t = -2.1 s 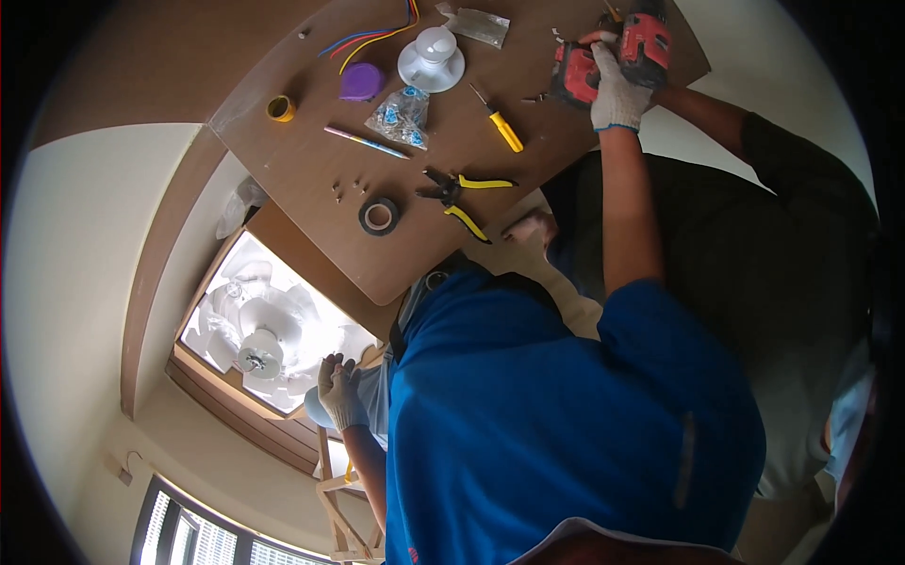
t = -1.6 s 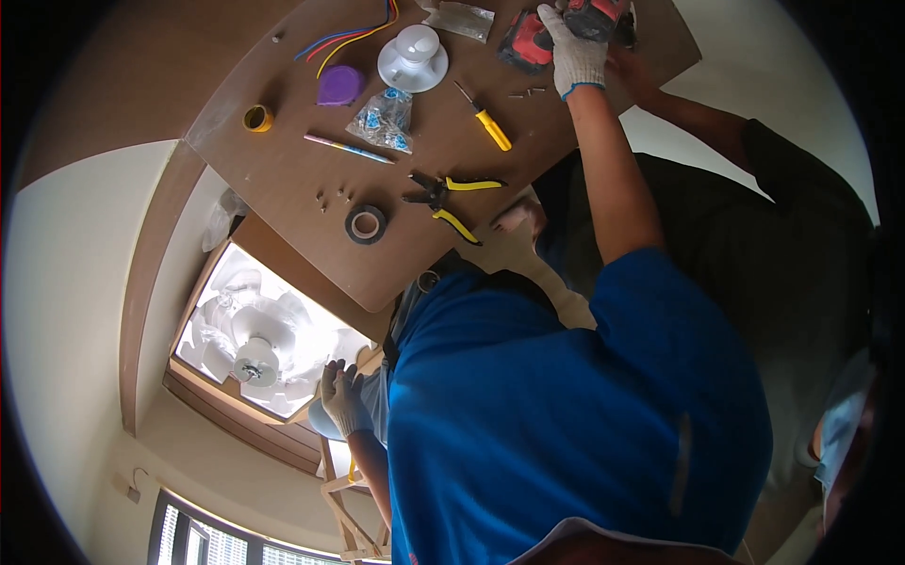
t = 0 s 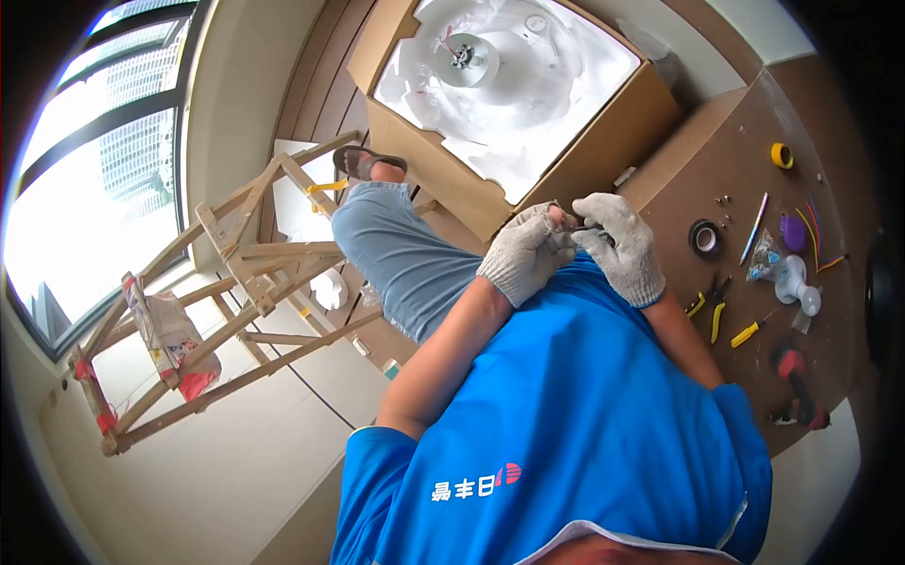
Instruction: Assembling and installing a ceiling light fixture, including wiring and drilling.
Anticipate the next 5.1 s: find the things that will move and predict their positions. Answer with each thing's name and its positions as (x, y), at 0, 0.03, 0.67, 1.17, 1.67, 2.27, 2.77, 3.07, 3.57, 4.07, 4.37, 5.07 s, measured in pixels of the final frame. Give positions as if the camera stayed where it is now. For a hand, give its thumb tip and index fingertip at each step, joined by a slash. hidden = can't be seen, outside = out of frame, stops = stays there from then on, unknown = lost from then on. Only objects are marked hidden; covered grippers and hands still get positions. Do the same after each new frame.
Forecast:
red and black cordless drill: (799, 391) (799, 391) (799, 400) (818, 411) (535, 119) (487, 134) (489, 131) (494, 129) stops
left hand: (558, 216)/(561, 218) (553, 214)/(554, 216) (516, 159)/(523, 161) (482, 177)/(480, 181) (441, 120)/(447, 126) (463, 91)/(469, 91) (464, 87)/(473, 91) (464, 88)/(472, 91) (456, 86)/(460, 84) (450, 72)/(454, 65) (455, 75)/(460, 66) (462, 80)/(465, 82)
right hand: (584, 233)/(589, 205) (585, 234)/(590, 201) (790, 370)/(786, 402) (827, 394)/(830, 394) (554, 154)/(547, 125) (505, 155)/(505, 137) (510, 146)/(509, 134) (514, 143)/(513, 129) stops

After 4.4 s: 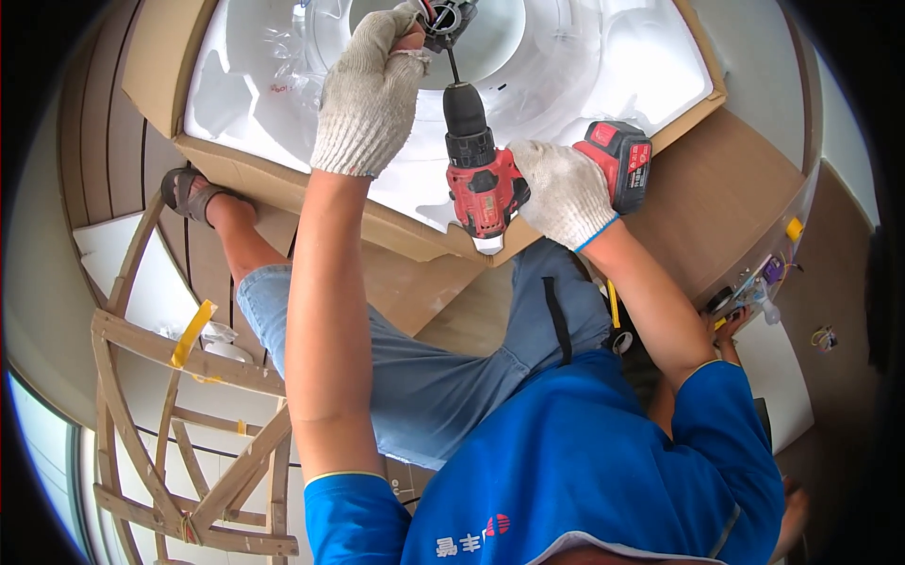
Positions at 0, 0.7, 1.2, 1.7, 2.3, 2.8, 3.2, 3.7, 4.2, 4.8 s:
red and black cordless drill: (513, 181) (513, 184) (513, 186) (518, 184) (516, 187) (523, 202) (482, 244) (444, 259) (461, 230) (479, 270)
left hand: (406, 50)/(414, 25) (426, 62)/(418, 61) (425, 56)/(417, 48) (428, 64)/(428, 62) (428, 65)/(432, 63) (407, 71)/(416, 68) (412, 152)/(421, 146) (394, 163)/(401, 150) (434, 147)/(438, 140) (513, 234)/(521, 219)
right hand: (526, 178)/(517, 160) (528, 180)/(520, 161) (525, 185)/(525, 168) (532, 180)/(526, 163) (531, 182)/(526, 167) (544, 204)/(526, 170) (494, 250)/(469, 202) (489, 111)/(486, 94) (467, 61)/(452, 44) (463, 51)/(462, 39)

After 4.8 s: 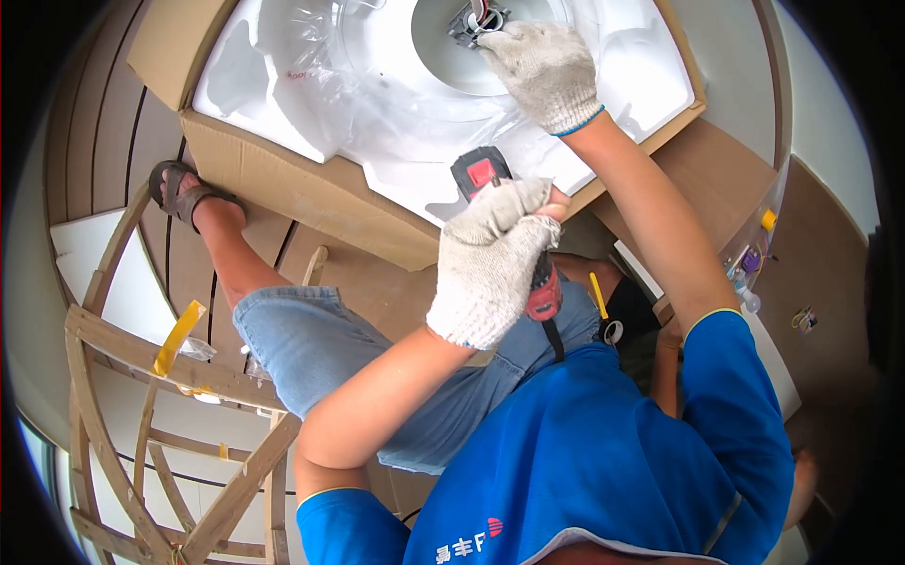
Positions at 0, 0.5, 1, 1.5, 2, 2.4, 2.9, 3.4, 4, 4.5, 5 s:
red and black cordless drill: (516, 247) (515, 258) (517, 255) (502, 249) (498, 250) (495, 249) (497, 248) (499, 244) (538, 266) (639, 389) (681, 416)
small silver screw: hidden hidden hidden hidden hidden hidden hidden hidden (600, 178) (667, 292) (705, 404)
left hand: (550, 210)/(554, 198) (556, 227)/(563, 215) (544, 206)/(552, 195) (530, 200)/(539, 184) (528, 196)/(535, 179) (519, 187)/(528, 177) (510, 182)/(520, 172) (507, 176)/(516, 162) (521, 196)/(525, 192) (646, 372)/(633, 348) (713, 407)/(699, 387)
right hand: (486, 53)/(486, 43) (483, 52)/(483, 42) (485, 43)/(476, 44) (482, 36)/(470, 36) (481, 39)/(469, 36) (472, 37)/(459, 35) (466, 58)/(461, 52) (474, 55)/(472, 51) (627, 190)/(602, 140) (713, 333)/(714, 286) (732, 373)/(724, 359)

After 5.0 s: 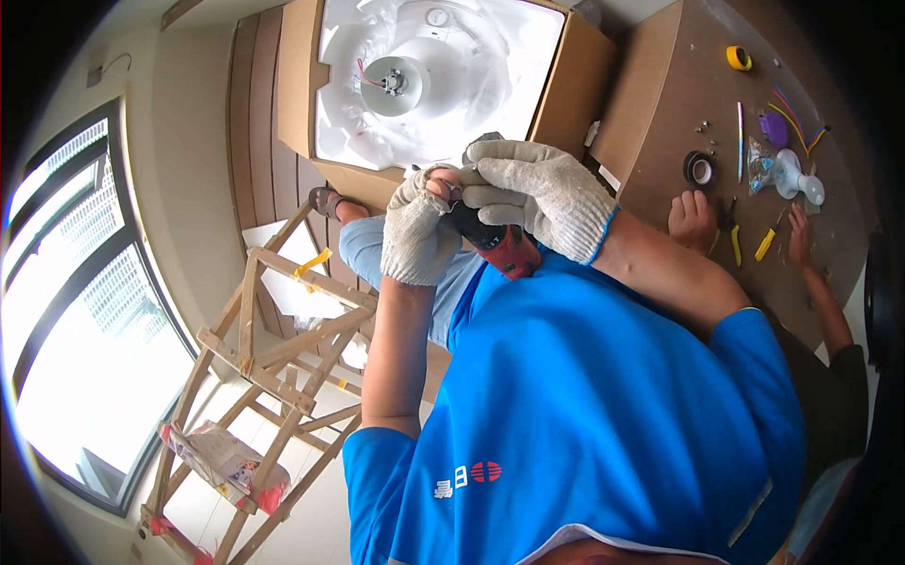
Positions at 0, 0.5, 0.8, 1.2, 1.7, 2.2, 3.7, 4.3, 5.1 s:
red and black cordless drill: (493, 230) (499, 221) (502, 219) (504, 220) (514, 224) (632, 215) (707, 226) (698, 222) (693, 218)
left hand: (432, 181)/(446, 181) (450, 158)/(465, 151) (460, 139)/(471, 136) (462, 136)/(476, 129) (471, 148)/(477, 142) (626, 154)/(620, 153) (721, 156)/(714, 96) (719, 236)/(674, 154) (586, 200)/(584, 182)
right hand: (494, 160)/(474, 153) (505, 137)/(480, 127) (495, 132)/(476, 125) (497, 121)/(475, 121) (503, 163)/(495, 143) (646, 184)/(616, 169) (742, 201)/(749, 201) (746, 193)/(748, 188) (744, 194)/(749, 199)

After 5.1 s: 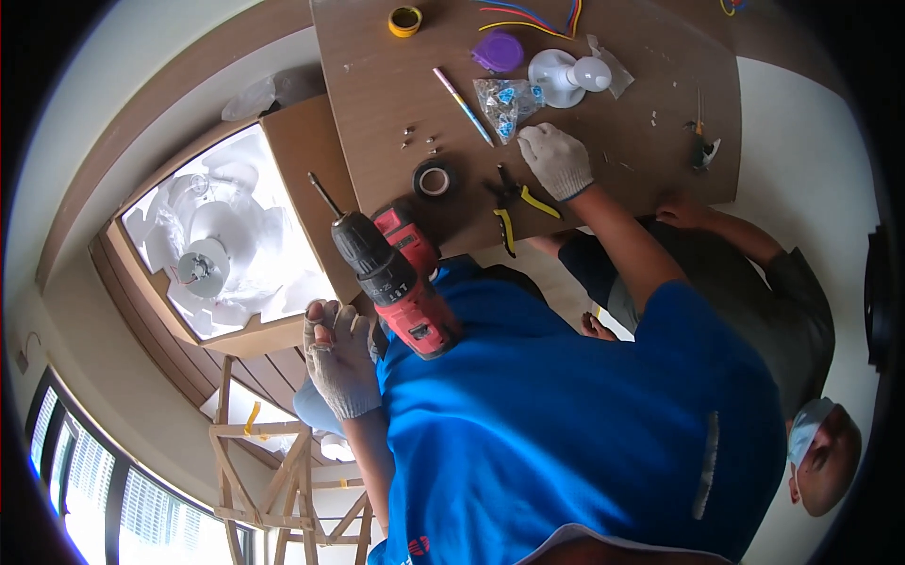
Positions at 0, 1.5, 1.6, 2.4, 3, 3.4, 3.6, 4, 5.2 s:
red and black cordless drill: (400, 280) (400, 280) (400, 280) (355, 344) (360, 433) (331, 412) (303, 420) (304, 407) (337, 386)
left hand: (317, 333)/(319, 306) (422, 444)/(429, 437) (420, 445)/(426, 439) (324, 418)/(323, 406) (284, 455)/(285, 441) (238, 404)/(247, 393) (249, 399)/(256, 392) (252, 404)/(260, 397) (198, 409)/(206, 393)
right hand: (521, 141)/(531, 141) (452, 387)/(445, 372) (455, 358)/(450, 333) (359, 329)/(340, 309) (381, 400)/(348, 405) (349, 392)/(326, 383) (323, 394)/(289, 397) (322, 387)/(287, 387) (343, 367)/(307, 356)

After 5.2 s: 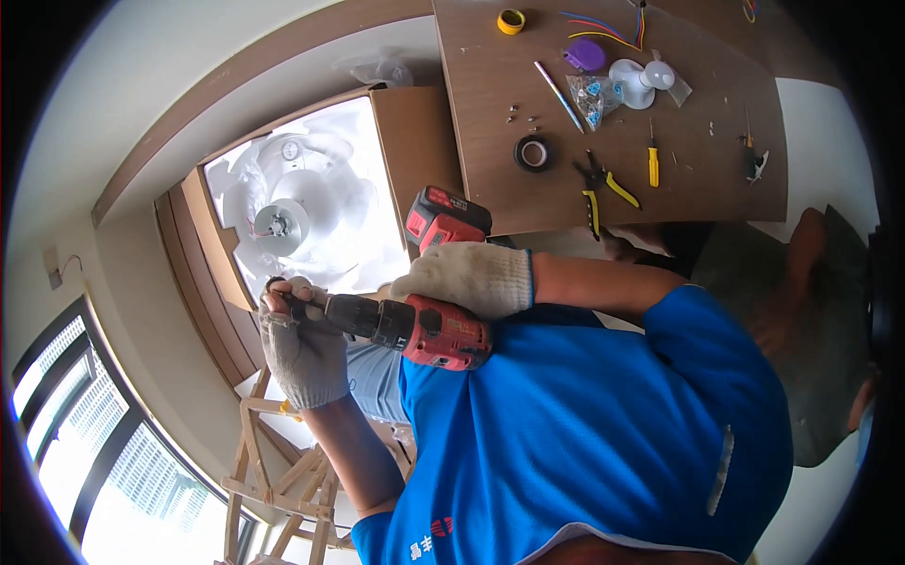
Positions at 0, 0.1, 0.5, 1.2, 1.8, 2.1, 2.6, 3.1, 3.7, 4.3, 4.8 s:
red and black cordless drill: (431, 307) (435, 307) (432, 300) (403, 301) (387, 269) (383, 260) (371, 259) (358, 258) stops
small silver screw: hidden hidden hidden (302, 263) (315, 222) (314, 214) hidden hidden hidden hidden hidden
left hand: (261, 304)/(278, 288) (265, 299)/(280, 285) (272, 304)/(290, 279) (292, 314)/(300, 297) (278, 244)/(283, 240) (281, 233)/(283, 227) (278, 231)/(279, 225) stops
right hand: (431, 306)/(397, 286) (434, 309)/(407, 291) (437, 297)/(416, 286) (414, 293)/(394, 286) (390, 264)/(366, 256) (384, 256)/(361, 246) (372, 251)/(347, 245) (361, 247)/(339, 244) stops

